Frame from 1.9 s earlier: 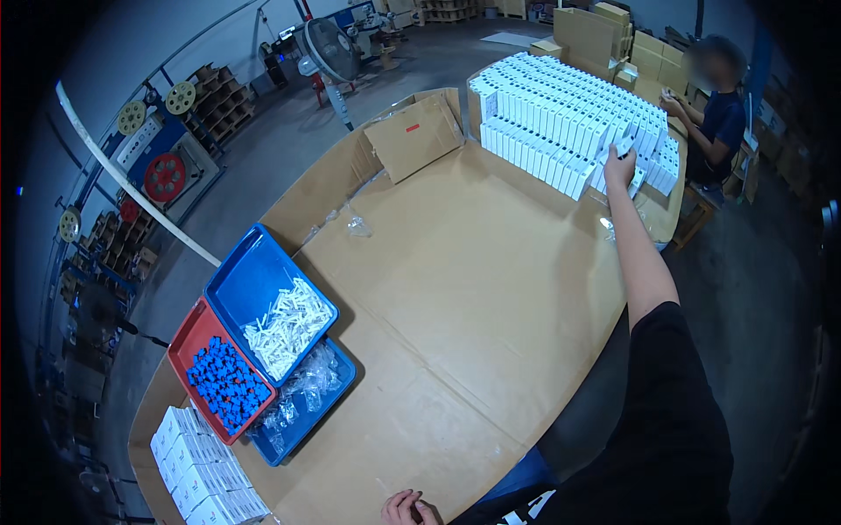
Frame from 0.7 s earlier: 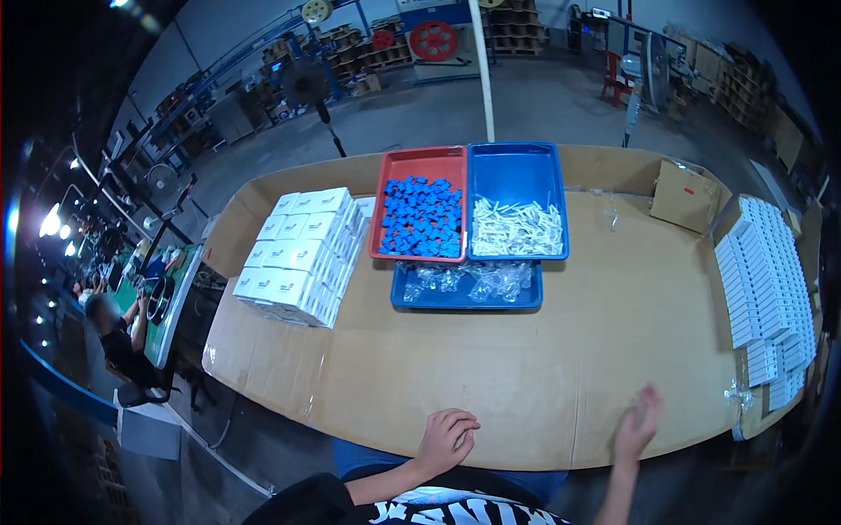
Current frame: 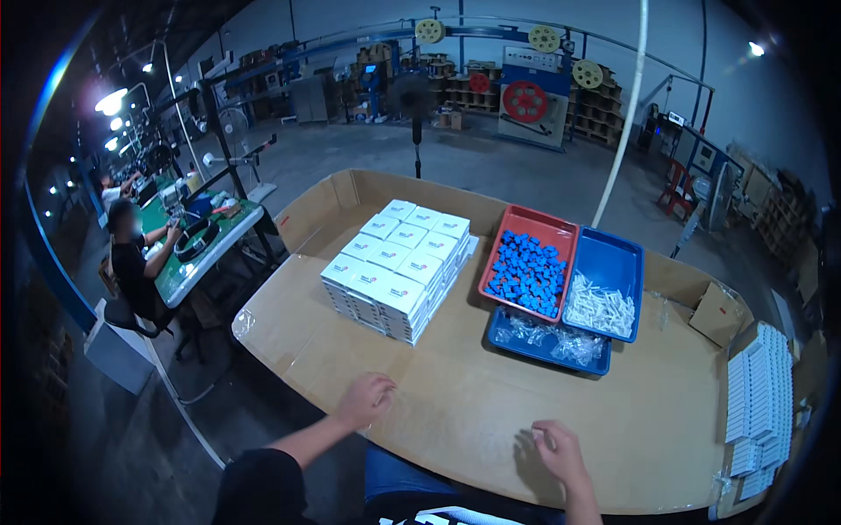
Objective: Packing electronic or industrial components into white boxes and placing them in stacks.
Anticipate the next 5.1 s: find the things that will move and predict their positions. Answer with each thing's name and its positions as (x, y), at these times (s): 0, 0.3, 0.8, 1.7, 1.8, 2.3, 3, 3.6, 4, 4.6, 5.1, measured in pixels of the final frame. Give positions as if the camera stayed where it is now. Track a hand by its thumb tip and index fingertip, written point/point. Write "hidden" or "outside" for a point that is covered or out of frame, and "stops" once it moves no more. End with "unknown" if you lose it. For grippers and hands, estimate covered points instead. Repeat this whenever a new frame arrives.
small white box: hidden hidden hidden hidden hidden hidden (485, 211) (542, 295) (544, 405) (504, 456) (507, 465)
left hand: (391, 398)/(393, 389) (354, 380)/(351, 365) (362, 387)/(359, 370) (367, 393)/(365, 378) (367, 392)/(366, 378) (365, 394)/(363, 377) (364, 387)/(360, 371) (360, 384)/(355, 368) (390, 389)/(389, 379) (508, 444)/(513, 433) (502, 449)/(516, 456)
right hand: (538, 437)/(537, 428) (527, 324)/(526, 312) (452, 206)/(450, 207) (412, 203)/(419, 221) (414, 205)/(419, 223) (468, 237)/(464, 236) (488, 215)/(491, 206) (554, 304)/(552, 291) (559, 416)/(545, 405) (523, 465)/(541, 446) (492, 481)/(515, 447)

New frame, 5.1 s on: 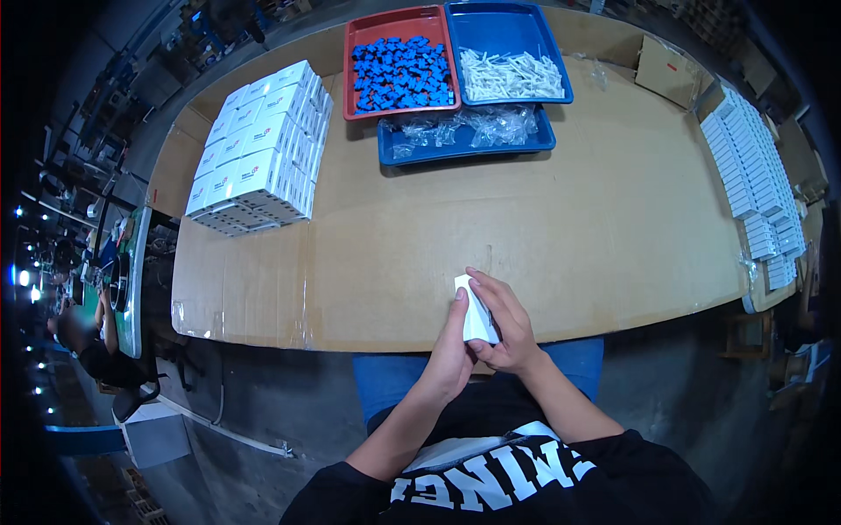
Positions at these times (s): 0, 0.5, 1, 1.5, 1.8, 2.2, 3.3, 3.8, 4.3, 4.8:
small white box: (477, 311) (478, 307) (482, 303) (479, 305) (478, 303) (456, 297) (452, 294) (451, 286) (448, 304) (445, 316)
left hand: (459, 292)/(487, 291) (462, 288)/(487, 288) (467, 288)/(489, 289) (464, 291)/(485, 292) (461, 291)/(483, 291) (450, 286)/(456, 274) (453, 306)/(433, 265) (457, 305)/(430, 256) (469, 326)/(427, 266) (442, 339)/(430, 280)
right hand: (466, 342)/(472, 283) (469, 336)/(474, 278) (483, 331)/(480, 277) (483, 331)/(478, 280) (485, 327)/(477, 279) (480, 304)/(478, 261) (468, 320)/(461, 287) (482, 298)/(468, 277) (457, 313)/(449, 287) (451, 326)/(446, 292)

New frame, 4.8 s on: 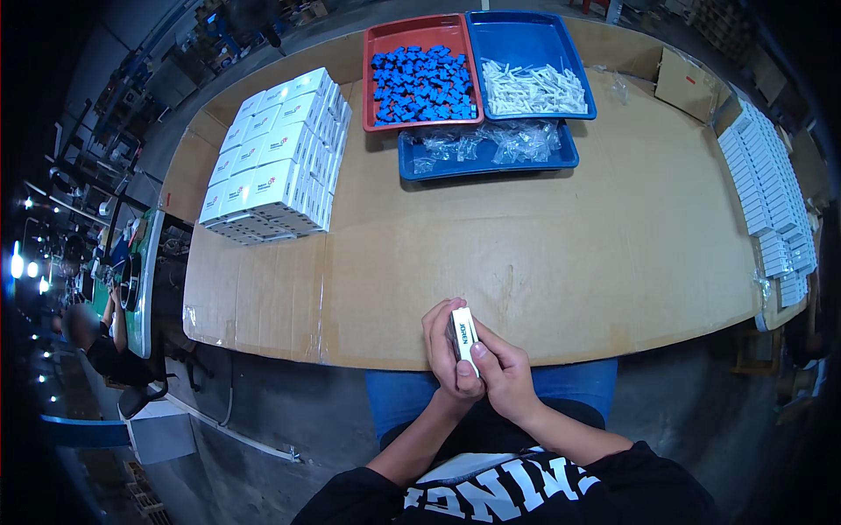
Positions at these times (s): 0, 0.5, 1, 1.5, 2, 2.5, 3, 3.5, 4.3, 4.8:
small white box: (464, 339) (462, 345) (473, 322) (500, 340) (505, 316) (466, 314) (470, 313) (471, 313) (480, 312) (464, 318)
left hand: (461, 364)/(449, 301) (453, 375)/(444, 305) (441, 313)/(474, 284) (474, 313)/(514, 316) (487, 328)/(496, 303) (450, 310)/(451, 285) (467, 312)/(464, 294) (468, 310)/(474, 299) (490, 344)/(449, 270) (452, 311)/(441, 281)
right hand: (470, 349)/(465, 314) (474, 350)/(463, 319) (470, 371)/(478, 303) (484, 378)/(499, 312) (515, 350)/(507, 287) (485, 347)/(479, 307) (488, 341)/(485, 307) (488, 341)/(485, 310) (498, 314)/(485, 305) (474, 343)/(473, 304)

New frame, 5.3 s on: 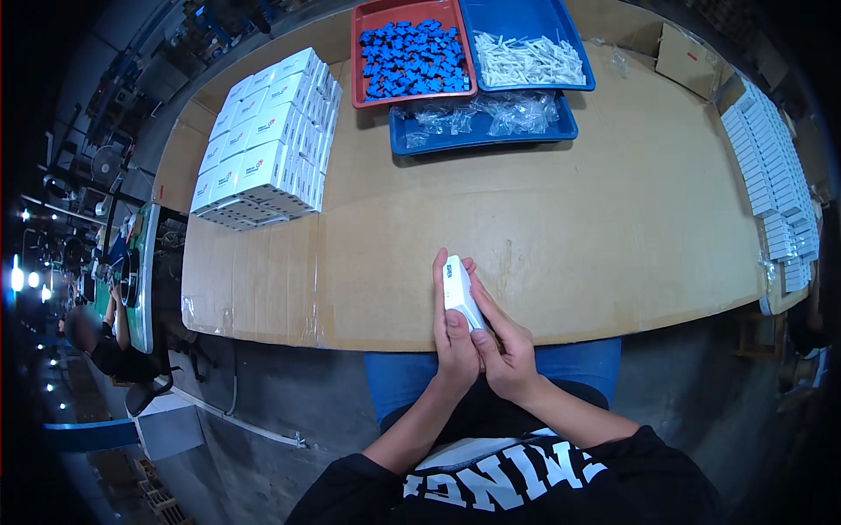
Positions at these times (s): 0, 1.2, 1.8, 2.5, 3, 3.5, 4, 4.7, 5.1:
small white box: (461, 293) (455, 307) (465, 315) (458, 332) (473, 307) (497, 319) (494, 317) (471, 307) (476, 307)
left hand: (445, 313)/(441, 255) (446, 329)/(431, 263) (479, 341)/(450, 274) (456, 359)/(450, 292) (441, 289)/(482, 276) (472, 297)/(507, 292) (469, 295)/(502, 289) (463, 305)/(466, 279) (478, 308)/(481, 284)
right hand: (477, 328)/(476, 284) (492, 316)/(466, 291) (467, 325)/(468, 284) (473, 334)/(465, 298) (474, 346)/(479, 278) (484, 359)/(498, 295) (488, 355)/(493, 293) (488, 347)/(483, 306) (496, 339)/(492, 309)

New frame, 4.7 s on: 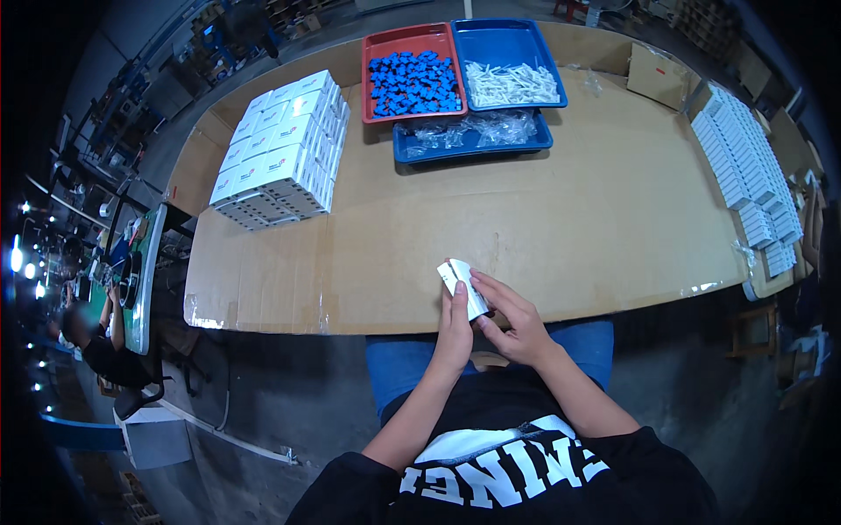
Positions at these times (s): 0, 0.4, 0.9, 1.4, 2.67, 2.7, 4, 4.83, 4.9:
small white box: (464, 287) (469, 285) (436, 286) (468, 257) (433, 257) (430, 258) (430, 276) (454, 267) (460, 270)
left hand: (457, 285)/(459, 270) (470, 284)/(472, 270) (435, 284)/(442, 270) (479, 298)/(448, 215) (405, 273)/(419, 223) (403, 273)/(418, 224) (423, 299)/(426, 243) (420, 248)/(460, 246) (426, 250)/(466, 249)
right hand: (481, 321)/(475, 282) (487, 313)/(483, 284) (465, 309)/(453, 282) (474, 277)/(470, 246) (449, 293)/(449, 256) (448, 293)/(447, 257) (439, 276)/(436, 248) (450, 304)/(445, 243) (450, 305)/(449, 243)

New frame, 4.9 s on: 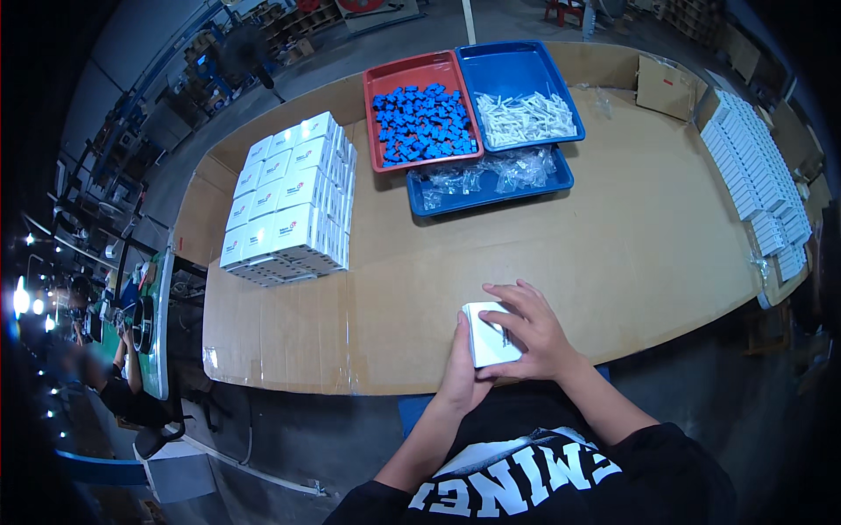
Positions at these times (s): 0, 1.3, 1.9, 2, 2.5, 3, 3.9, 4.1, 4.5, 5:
small white box: (491, 333) (464, 325) (466, 322) (467, 323) (472, 321) (473, 312) (468, 319) (468, 322) (466, 314) (475, 313)
left hand: (455, 314)/(494, 306) (440, 317)/(467, 305) (460, 319)/(474, 314) (460, 320)/(475, 315) (472, 320)/(457, 292) (469, 312)/(455, 279) (457, 340)/(455, 288) (456, 342)/(452, 291) (449, 326)/(448, 288) (469, 327)/(462, 286)
right hand: (484, 370)/(481, 312) (490, 347)/(474, 316) (489, 345)/(481, 315) (489, 345)/(481, 316) (499, 316)/(489, 304) (484, 339)/(481, 301) (486, 349)/(479, 316) (486, 351)/(477, 321) (478, 346)/(479, 310) (484, 344)/(485, 309)

